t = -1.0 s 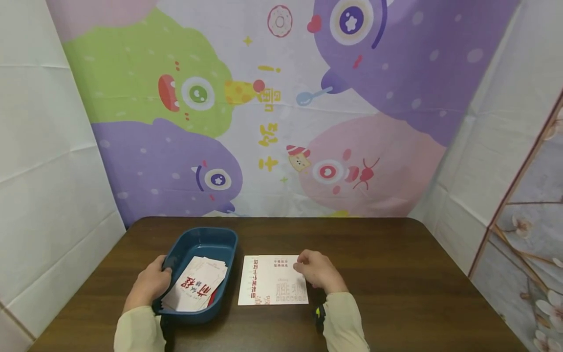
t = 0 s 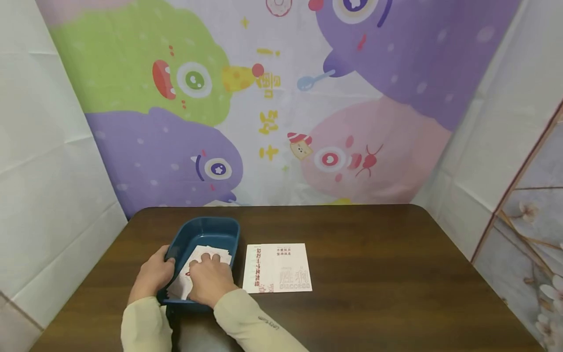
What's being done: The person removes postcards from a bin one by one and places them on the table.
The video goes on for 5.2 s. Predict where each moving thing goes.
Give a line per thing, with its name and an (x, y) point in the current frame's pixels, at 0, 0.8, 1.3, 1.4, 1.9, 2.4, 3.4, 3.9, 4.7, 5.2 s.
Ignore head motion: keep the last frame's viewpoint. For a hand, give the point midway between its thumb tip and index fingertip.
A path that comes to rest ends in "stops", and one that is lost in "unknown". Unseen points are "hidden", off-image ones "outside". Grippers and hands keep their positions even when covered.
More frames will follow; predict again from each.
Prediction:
white postcard with large red characters 前程似锦: (194, 271) (198, 263) (192, 267) (190, 269) (191, 264) (197, 263) (254, 233) (311, 244) (307, 263) (306, 263)
right hand: (193, 277) (190, 277) (196, 263) (198, 261) (204, 251) (208, 245) (268, 216) (314, 223) (311, 244) (312, 246)

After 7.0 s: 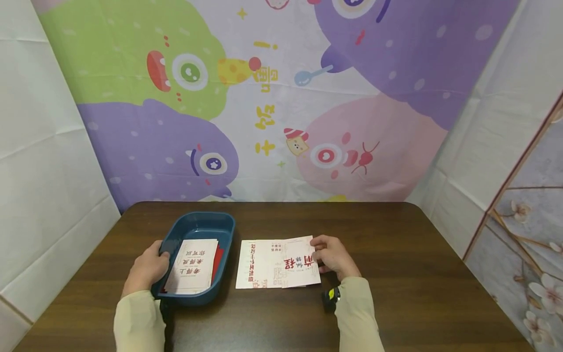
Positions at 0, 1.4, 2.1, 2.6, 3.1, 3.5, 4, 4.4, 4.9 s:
right hand: (307, 246) (305, 242) (200, 275) (198, 281) (199, 281) (195, 272) (195, 266) (198, 256) (204, 251)

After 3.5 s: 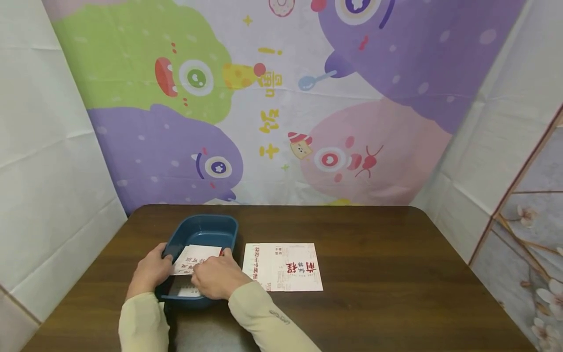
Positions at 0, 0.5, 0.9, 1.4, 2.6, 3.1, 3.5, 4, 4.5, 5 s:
white postcard with three rows of red Chinese text: (194, 260) (193, 261) (196, 259) (194, 260) (203, 249) (220, 254) (296, 227) (334, 220) (325, 244) (317, 258)
right hand: (200, 273) (200, 268) (203, 258) (209, 253) (216, 245) (240, 242) (306, 221) (344, 218) (334, 241) (327, 251)

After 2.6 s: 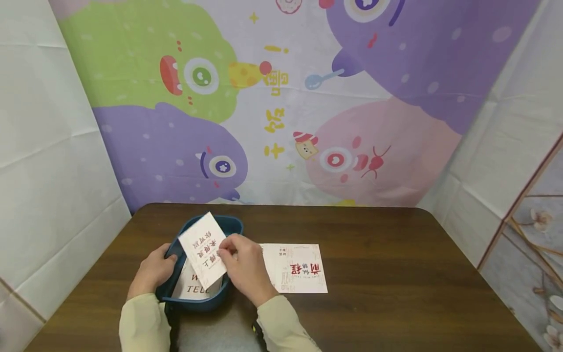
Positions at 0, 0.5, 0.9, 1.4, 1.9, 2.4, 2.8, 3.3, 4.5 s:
white postcard with three rows of red Chinese text: (207, 249) (223, 255) (300, 228) (340, 222) (330, 246) (321, 260) (320, 263) stops
right hand: (220, 246) (245, 243) (312, 222) (350, 220) (339, 243) (332, 252) stops

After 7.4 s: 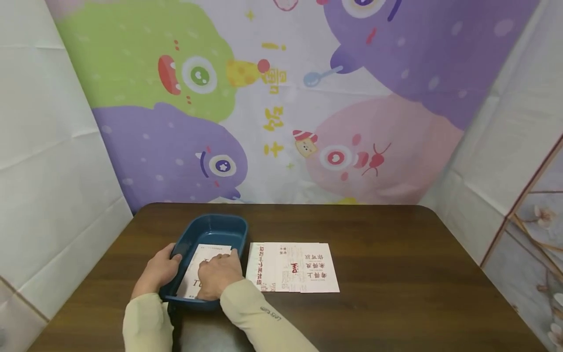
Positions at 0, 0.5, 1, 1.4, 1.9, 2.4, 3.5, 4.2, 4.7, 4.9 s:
white TIME WILL TELL postcard: (201, 268) (202, 260) (202, 255) (199, 256) (199, 257) (199, 258) (248, 246) (316, 252) (329, 258) (328, 264)
right hand: (202, 278) (200, 272) (197, 262) (200, 264) (202, 260) (206, 255) (256, 240) (325, 242) (339, 249) (338, 254)

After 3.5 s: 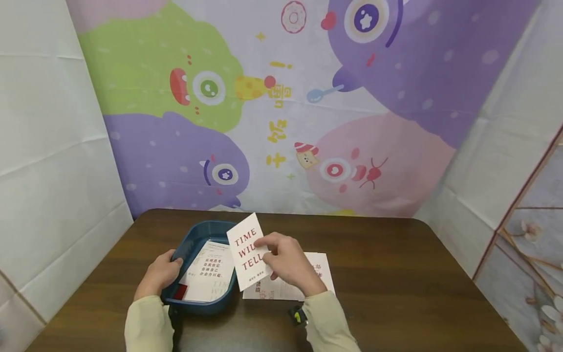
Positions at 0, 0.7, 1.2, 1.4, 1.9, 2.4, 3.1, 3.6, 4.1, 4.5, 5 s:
white TIME WILL TELL postcard: (250, 251) (314, 259) (327, 266) (326, 272) stops
right hand: (258, 246) (324, 249) (337, 257) (335, 262) stops

